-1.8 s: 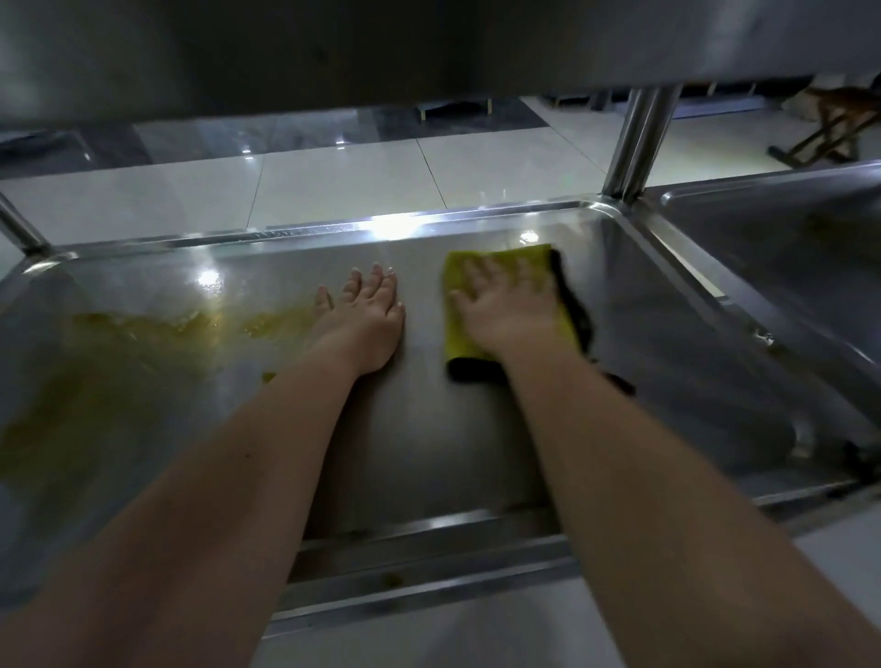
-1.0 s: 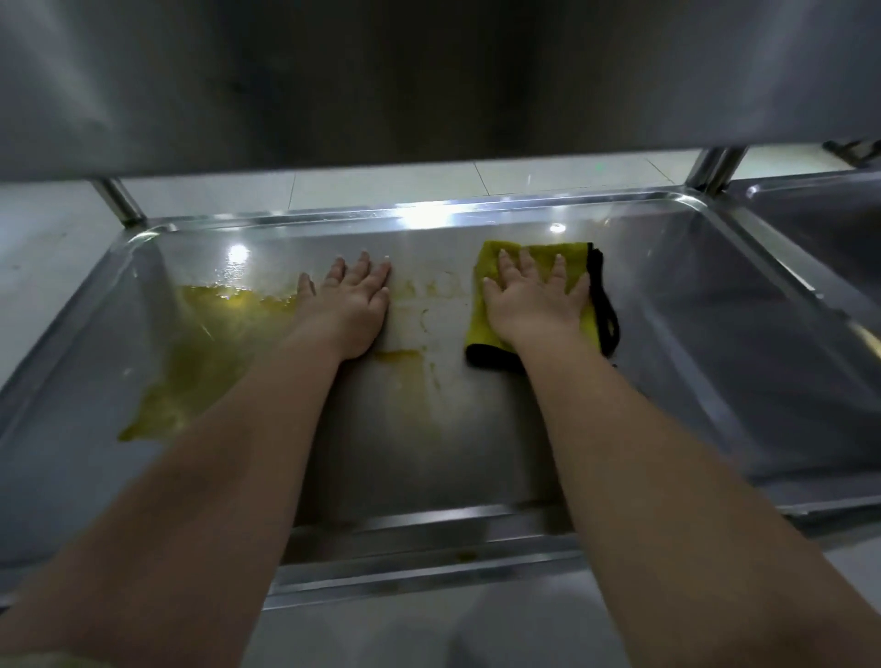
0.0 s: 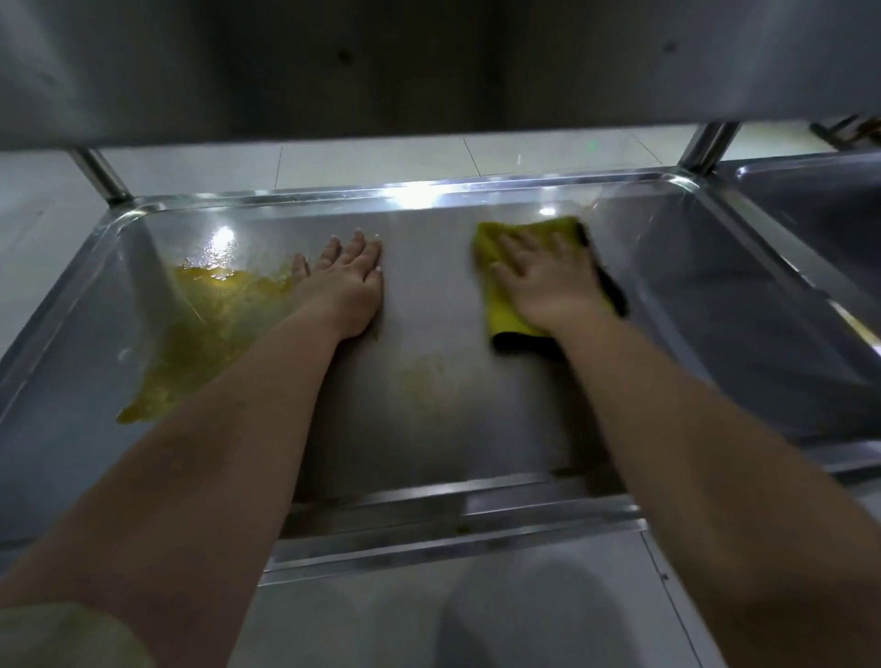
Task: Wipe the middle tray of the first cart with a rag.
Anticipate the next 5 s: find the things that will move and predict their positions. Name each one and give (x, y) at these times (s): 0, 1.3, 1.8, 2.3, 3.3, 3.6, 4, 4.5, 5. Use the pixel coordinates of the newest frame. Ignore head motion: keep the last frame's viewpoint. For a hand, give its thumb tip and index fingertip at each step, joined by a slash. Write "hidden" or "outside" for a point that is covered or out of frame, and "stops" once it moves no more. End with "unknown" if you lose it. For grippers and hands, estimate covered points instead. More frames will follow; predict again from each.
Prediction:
yellow rag with black trim: (541, 281) (475, 414) (466, 303) (509, 433) (581, 425) (579, 260) (677, 401) (681, 337) (725, 308)
left hand: (374, 265)/(375, 234) (380, 284)/(383, 257) (374, 311)/(378, 276) (381, 315)/(380, 275) (466, 320)/(458, 283) (491, 326)/(466, 282) (504, 330)/(465, 281) (570, 313)/(553, 272) (600, 321)/(567, 274)
right hand: (494, 263)/(505, 232) (406, 402)/(412, 342) (416, 301)/(405, 265) (448, 423)/(439, 359) (526, 427)/(524, 362) (537, 254)/(546, 226) (621, 401)/(612, 343) (637, 327)/(630, 285) (681, 303)/(679, 266)

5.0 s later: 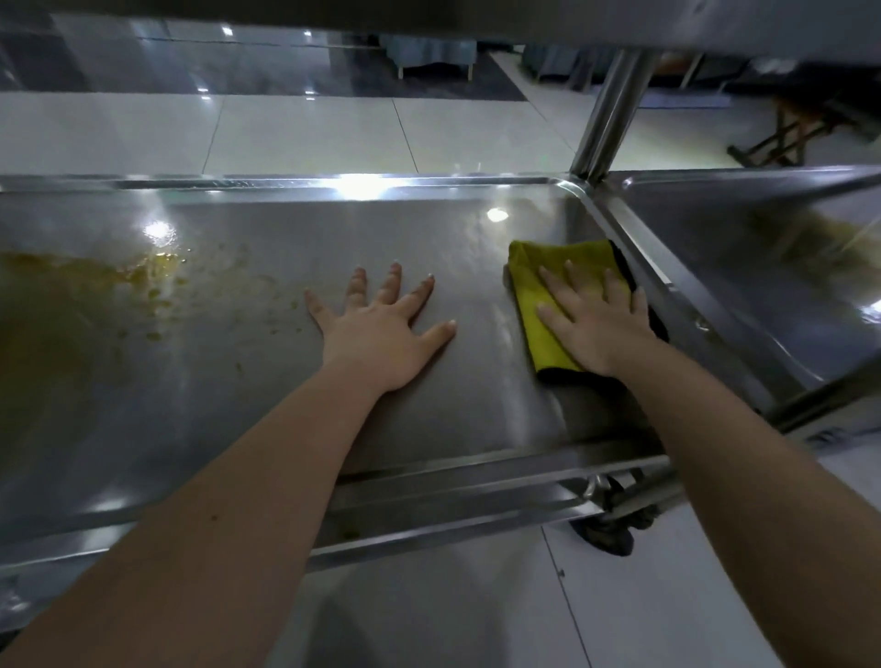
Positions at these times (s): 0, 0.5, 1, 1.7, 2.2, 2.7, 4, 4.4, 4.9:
yellow rag with black trim: (581, 307) (436, 380) (380, 367) (235, 317) (200, 292) (184, 294) (155, 286) outside (89, 317)
left hand: (454, 317)/(432, 269) (403, 282)/(404, 246) (432, 351)/(415, 291) (303, 293)/(283, 250) (261, 270)/(252, 233) (243, 273)/(230, 232) (217, 265)/(223, 234) (1, 268)/outside (148, 298)/(152, 257)
right hand: (540, 301)/(545, 266) (378, 368)/(395, 319) (440, 318)/(436, 287) (365, 311)/(386, 275) (373, 308)/(383, 274) (279, 293)/(294, 254) (216, 298)/(236, 254) (201, 300)/(223, 257) (198, 305)/(226, 263)

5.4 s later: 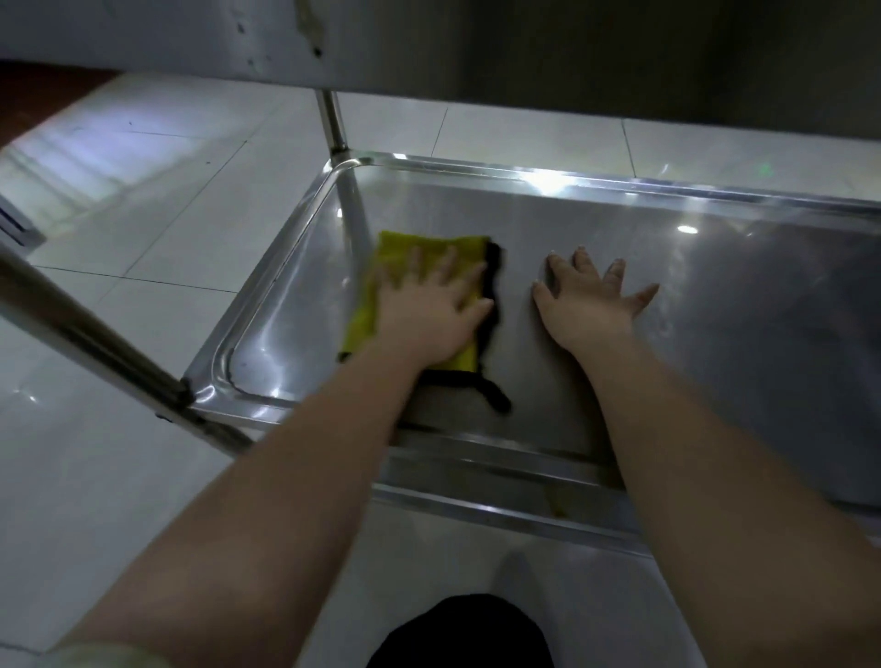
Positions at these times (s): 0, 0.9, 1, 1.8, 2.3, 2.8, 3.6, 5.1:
yellow rag with black trim: (424, 306) (279, 342) (329, 350) (315, 350) (430, 386) (334, 307) (410, 380) (538, 412)
left hand: (486, 296)/(478, 256) (348, 333)/(327, 293) (403, 337)/(384, 291) (389, 341)/(375, 293) (506, 381)/(499, 325) (398, 301)/(390, 254) (483, 390)/(477, 324) (629, 441)/(634, 386)
right hand: (540, 283)/(549, 261) (598, 350)/(614, 309) (598, 349)/(614, 309) (533, 363)/(553, 317) (510, 363)/(515, 315) (495, 358)/(501, 308) (497, 360)/(504, 309) (619, 329)/(609, 316)

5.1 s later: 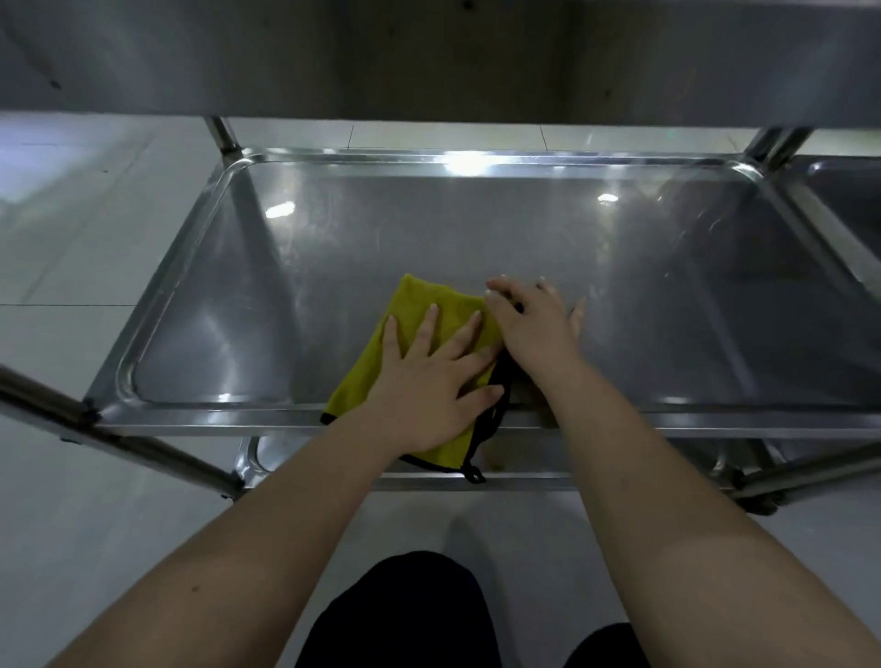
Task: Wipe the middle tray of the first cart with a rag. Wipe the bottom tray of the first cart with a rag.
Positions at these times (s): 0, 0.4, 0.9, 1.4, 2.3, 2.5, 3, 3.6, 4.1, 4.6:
yellow rag with black trim: (424, 372) (433, 378) (678, 400) (680, 595) (626, 432) (651, 423) (576, 418) (556, 396) (572, 377) (651, 378)
left hand: (499, 384)/(505, 337) (404, 354)/(386, 301) (607, 381)/(607, 362) (623, 580)/(617, 564) (543, 412)/(546, 384) (541, 411)/(539, 382) (523, 401)/(513, 371) stops
right hand: (490, 290)/(486, 279) (398, 298)/(411, 270) (761, 386)/(815, 370) (729, 587)/(755, 582) (579, 420)/(608, 401) (622, 418)/(638, 390) (549, 413)/(551, 384) (532, 390)/(533, 366) (547, 370)/(553, 349) (626, 364)/(639, 347)

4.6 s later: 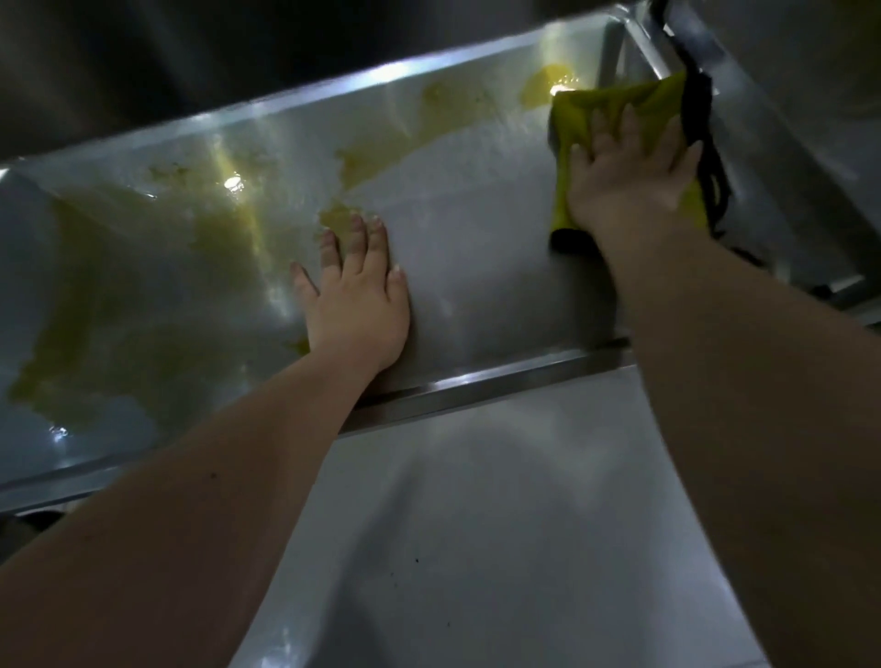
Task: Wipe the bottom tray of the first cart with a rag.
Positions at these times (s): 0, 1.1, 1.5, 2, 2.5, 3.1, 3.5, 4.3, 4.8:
yellow rag with black trim: (633, 163) (641, 149) (519, 305) (537, 284) (390, 324) (280, 323) (352, 238) (199, 239) (275, 240)
left hand: (391, 264)/(370, 215) (431, 271)/(405, 217) (421, 274)/(401, 218) (372, 248)/(374, 210) (458, 326)/(438, 261) (334, 317)/(326, 257) (400, 229)/(403, 180) (241, 237)/(226, 195) (314, 244)/(303, 196)
right hand: (580, 144)/(603, 108) (590, 148)/(606, 109) (461, 321)/(454, 266) (481, 280)/(497, 229) (472, 294)/(477, 255) (414, 286)/(423, 233) (425, 287)/(431, 228) (408, 284)/(423, 225) (408, 285)/(426, 223)

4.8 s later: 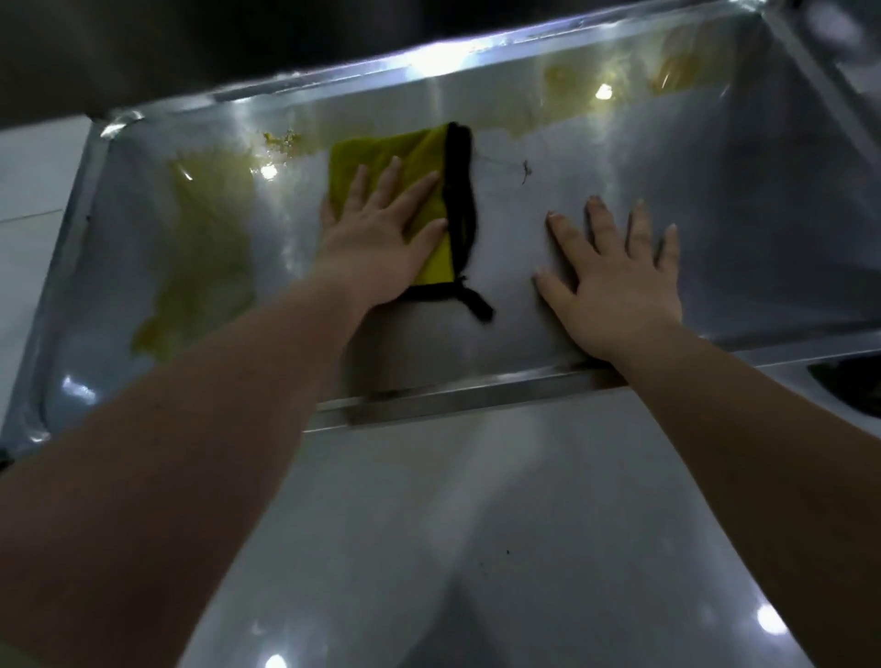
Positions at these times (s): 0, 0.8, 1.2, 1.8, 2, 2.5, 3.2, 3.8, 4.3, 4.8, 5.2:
yellow rag with black trim: (399, 213) (362, 215) (270, 245) (292, 244) (303, 238) (258, 223) (177, 305) (96, 339) (387, 320) (145, 360) (511, 319)
left hand: (441, 220)/(429, 171) (412, 220)/(402, 173) (310, 248)/(304, 200) (345, 239)/(335, 194) (349, 238)/(337, 190) (304, 218)/(291, 177) (225, 303)/(214, 252) (143, 337)/(129, 288) (437, 336)/(428, 276) (207, 359)/(180, 310) (574, 349)/(560, 285)
right hand: (540, 267)/(559, 206) (415, 292)/(436, 226) (416, 289)/(436, 222) (369, 304)/(381, 245) (373, 302)/(388, 241) (369, 303)/(380, 243) (373, 303)/(385, 243) (434, 317)/(443, 258) (473, 312)/(469, 258) (465, 311)/(464, 261) (578, 241)/(575, 188)

